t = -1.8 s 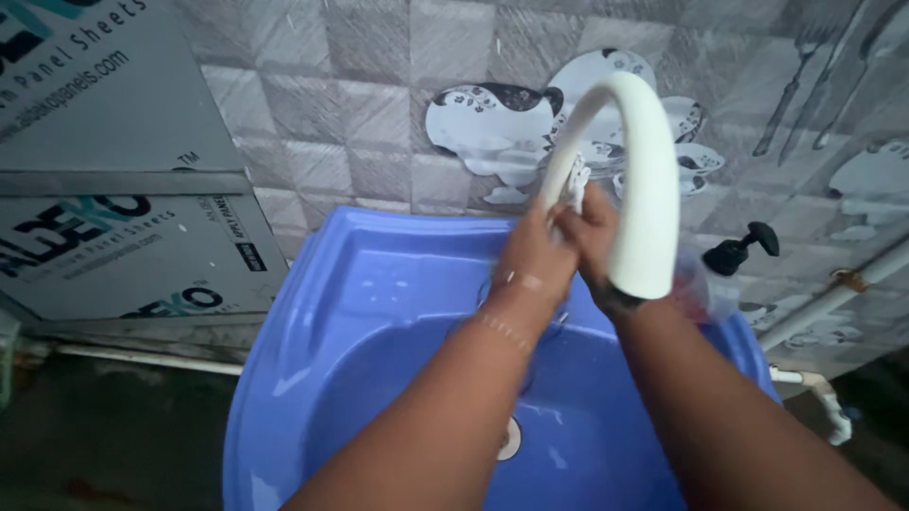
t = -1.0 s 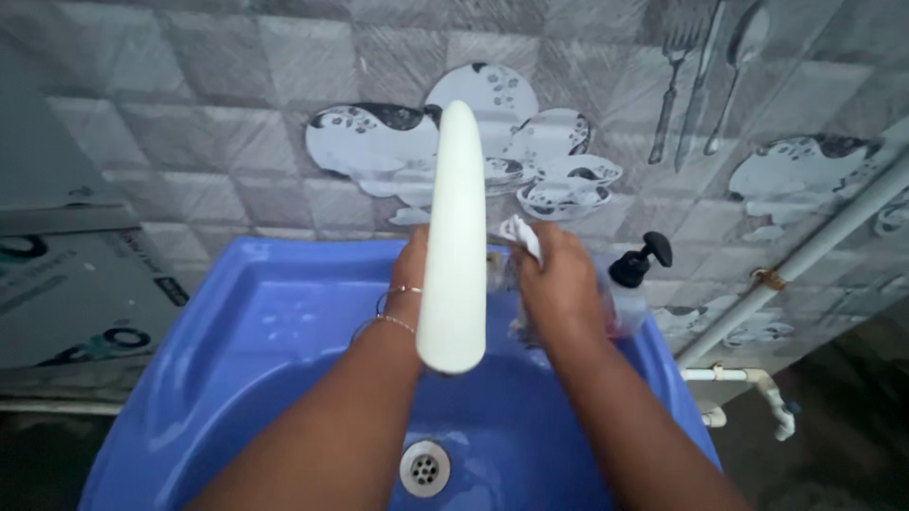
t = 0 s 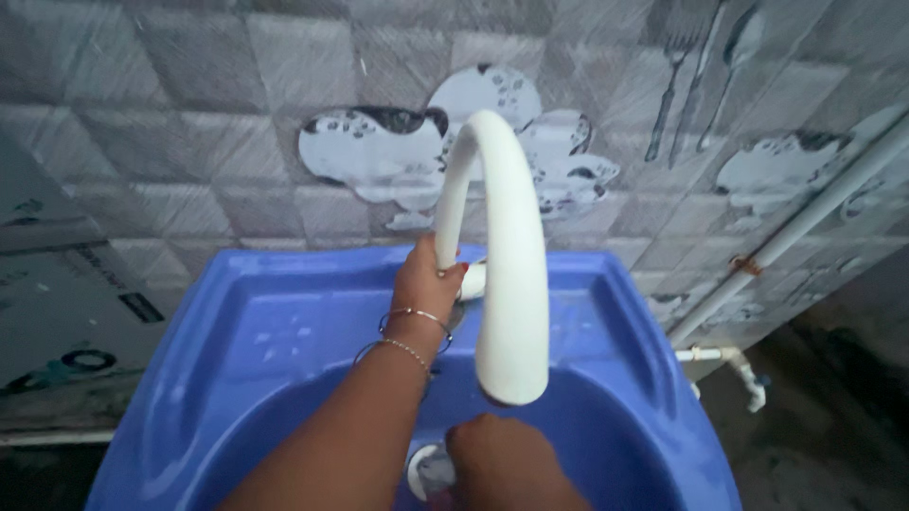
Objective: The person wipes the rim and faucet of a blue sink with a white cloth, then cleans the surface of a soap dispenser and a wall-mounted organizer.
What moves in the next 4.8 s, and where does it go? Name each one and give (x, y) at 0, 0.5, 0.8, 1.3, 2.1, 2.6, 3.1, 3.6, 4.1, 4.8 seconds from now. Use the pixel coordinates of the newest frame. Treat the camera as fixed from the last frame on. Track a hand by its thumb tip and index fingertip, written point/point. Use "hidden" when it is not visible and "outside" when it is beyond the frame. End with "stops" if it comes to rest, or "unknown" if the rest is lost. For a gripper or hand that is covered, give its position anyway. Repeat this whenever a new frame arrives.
white patterned cloth: (617, 293) (587, 317) (569, 331) (495, 232) (579, 241) (591, 257) (609, 264) (621, 287) (620, 258) (598, 303)
soap dispenser with black pump: (438, 476) (425, 478) (434, 430) stops
left hand: (464, 264)/(445, 244) (457, 272)/(433, 257) (479, 304)/(460, 293) (516, 315)/(513, 307) (551, 290)/(540, 236) (588, 293)/(560, 242) (601, 280)/(569, 242) (601, 283)/(567, 245) (584, 280)/(564, 251) (571, 315)/(547, 287)
right hand: (451, 508)/(474, 472) (437, 506)/(440, 454) (544, 291)/(575, 266) (520, 281)/(493, 242) (588, 267)/(577, 241) (609, 253)/(611, 234) (624, 267)/(622, 260) (636, 285)/(631, 275) (597, 305)/(588, 278) (565, 334)/(566, 309)

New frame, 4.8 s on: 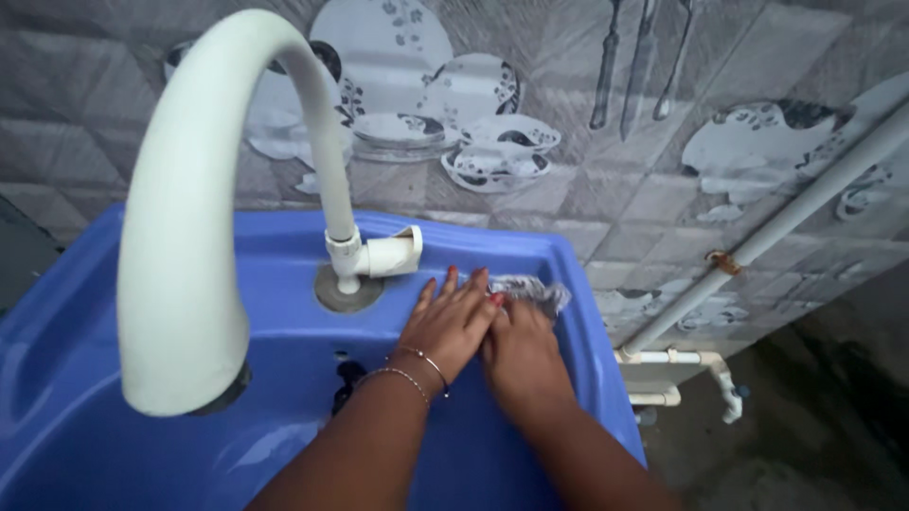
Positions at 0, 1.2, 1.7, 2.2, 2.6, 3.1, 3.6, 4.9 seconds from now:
white patterned cloth: (530, 294) (507, 293) (500, 303) (497, 303) (492, 305) (554, 284) (563, 280) (573, 276)
left hand: (495, 305)/(481, 272) (484, 323)/(468, 279) (481, 330)/(459, 282) (481, 330)/(462, 281) (480, 327)/(461, 281) (514, 327)/(484, 293) (578, 321)/(531, 298) (584, 322)/(561, 275)
right hand: (489, 326)/(496, 298) (500, 329)/(504, 297) (494, 340)/(491, 304) (490, 335)/(494, 302) (497, 334)/(488, 302) (576, 310)/(562, 281) (586, 303)/(578, 285) (579, 298)/(582, 284)

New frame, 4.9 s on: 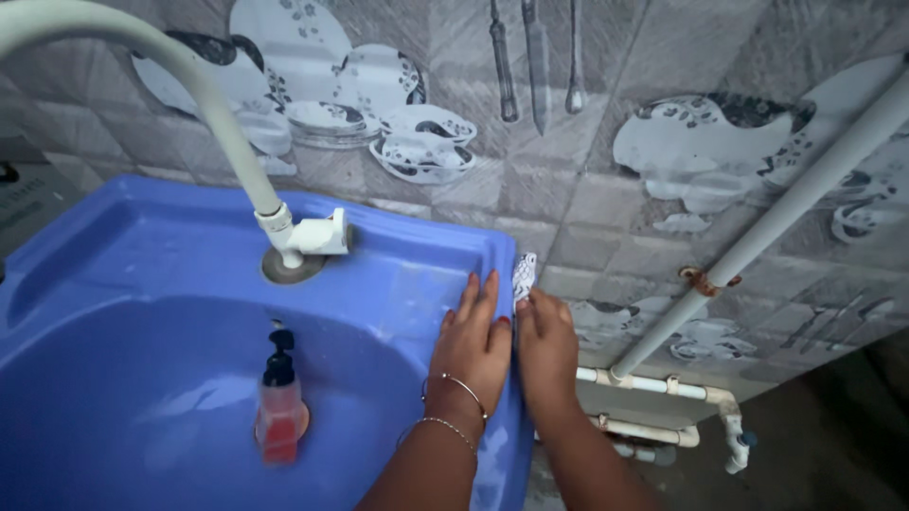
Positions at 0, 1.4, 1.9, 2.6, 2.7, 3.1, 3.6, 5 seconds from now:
white patterned cloth: (524, 277) (461, 249) (450, 251) (437, 274) (433, 276) (398, 268) (390, 271) (486, 255)
left hand: (503, 320)/(492, 271) (487, 308)/(481, 277) (426, 307)/(416, 281) (398, 364)/(388, 264) (400, 364)/(378, 259) (375, 352)/(377, 261) (379, 307)/(387, 266) (393, 359)/(390, 278)
right hand: (525, 300)/(535, 286) (471, 251)/(466, 244) (466, 258)/(461, 246) (406, 288)/(428, 257) (405, 282)/(432, 249) (391, 289)/(404, 257) (367, 296)/(372, 259) (480, 280)/(494, 249)

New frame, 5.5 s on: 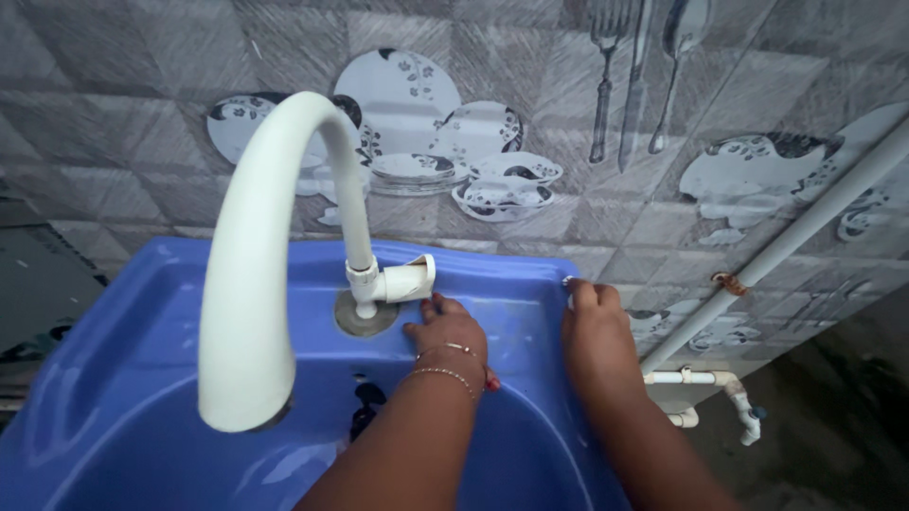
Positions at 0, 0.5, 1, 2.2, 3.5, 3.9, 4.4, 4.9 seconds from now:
white patterned cloth: (568, 290) (548, 306) (501, 329) (508, 349) (582, 360) (586, 377) (588, 396) (597, 359)
left hand: (495, 393)/(451, 300) (496, 396)/(451, 300) (496, 395)/(450, 307) (493, 363)/(452, 310) (568, 420)/(553, 368) (590, 458)/(565, 393) (601, 509)/(563, 431) outside/(562, 452)
right hand: (568, 309)/(575, 285) (533, 339)/(534, 306) (485, 352)/(492, 321) (516, 383)/(509, 342) (588, 385)/(600, 355) (591, 407)/(603, 368) (596, 423)/(607, 376) (613, 384)/(614, 356)

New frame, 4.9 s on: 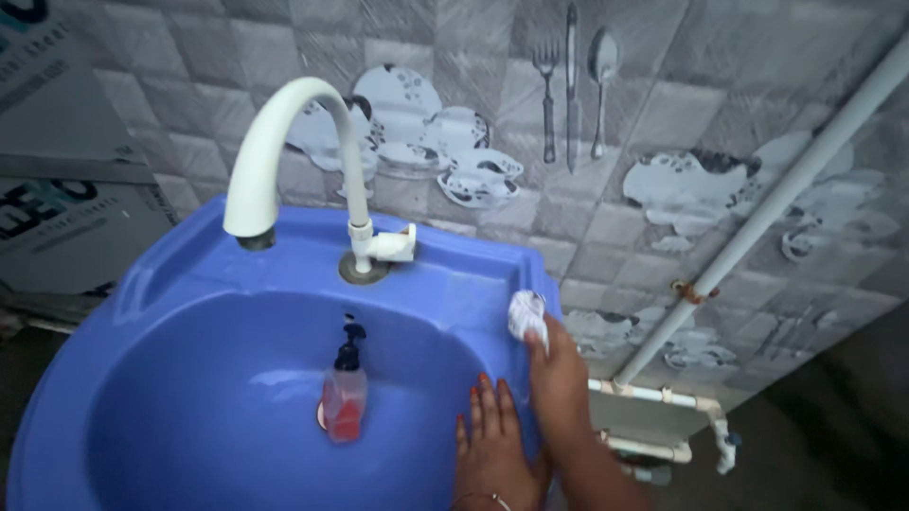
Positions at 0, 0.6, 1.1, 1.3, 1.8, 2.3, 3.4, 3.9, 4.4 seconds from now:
white patterned cloth: (528, 317) (520, 330) (586, 253) (683, 65) outside outside outside outside outside
left hand: (545, 456)/(494, 391) (505, 389)/(500, 387) (563, 276)/(557, 256) (605, 123)/(598, 79) outside outside outside outside outside
right hand: (534, 334)/(546, 319) (531, 357)/(541, 324) (583, 274)/(592, 270) (674, 98)/(696, 79) outside outside outside outside outside

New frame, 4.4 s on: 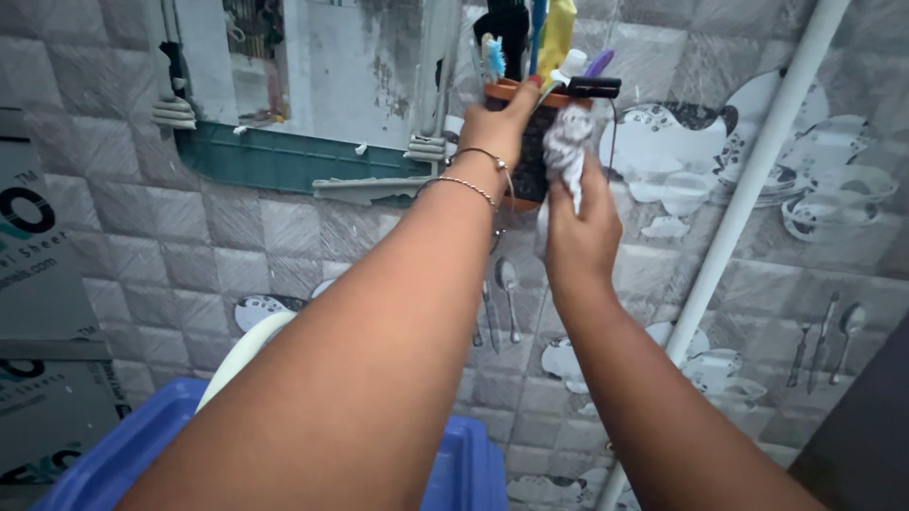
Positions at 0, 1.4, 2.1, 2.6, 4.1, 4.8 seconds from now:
white patterned cloth: (568, 149) (633, 128) (607, 96) (548, 48) (535, 77) (588, 147)
black and orange toothbrush holder: (537, 146) (541, 142) (539, 141) (535, 152) (529, 175) (534, 179)
left hand: (541, 83)/(486, 111) (532, 79)/(518, 111) (530, 79)/(461, 79) (529, 93)/(484, 84) (524, 116)/(478, 87) (517, 102)/(474, 82)
right hand: (555, 180)/(585, 145) (649, 113)/(636, 104) (607, 87)/(609, 75) (571, 80)/(569, 51) (542, 95)/(553, 77) (629, 79)/(620, 83)

